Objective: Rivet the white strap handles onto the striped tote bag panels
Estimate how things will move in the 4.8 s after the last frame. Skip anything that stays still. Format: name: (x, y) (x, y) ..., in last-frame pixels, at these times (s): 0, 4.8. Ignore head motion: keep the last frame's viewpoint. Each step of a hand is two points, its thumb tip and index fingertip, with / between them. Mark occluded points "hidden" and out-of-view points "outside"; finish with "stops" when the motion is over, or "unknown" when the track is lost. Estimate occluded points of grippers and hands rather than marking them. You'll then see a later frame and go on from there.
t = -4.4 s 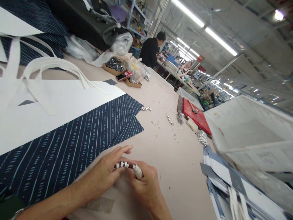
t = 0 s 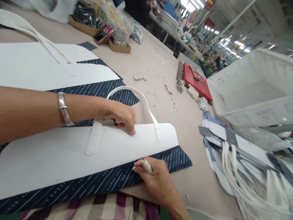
white and navy striped bag panel with strap: (96, 165) (108, 127)
white-handled hand tool: (147, 166) (139, 124)
right hand: (136, 169)/(134, 172) (130, 131)/(129, 133)

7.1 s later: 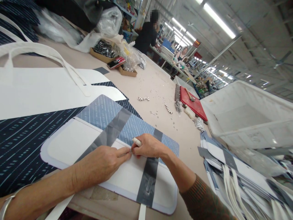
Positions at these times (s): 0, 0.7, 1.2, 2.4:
white-handled hand tool: (139, 144) (158, 152) (148, 153) (146, 146)
right hand: (137, 152)/(134, 154) (171, 136)/(166, 145) (168, 141)/(161, 147) (140, 137)/(134, 145)

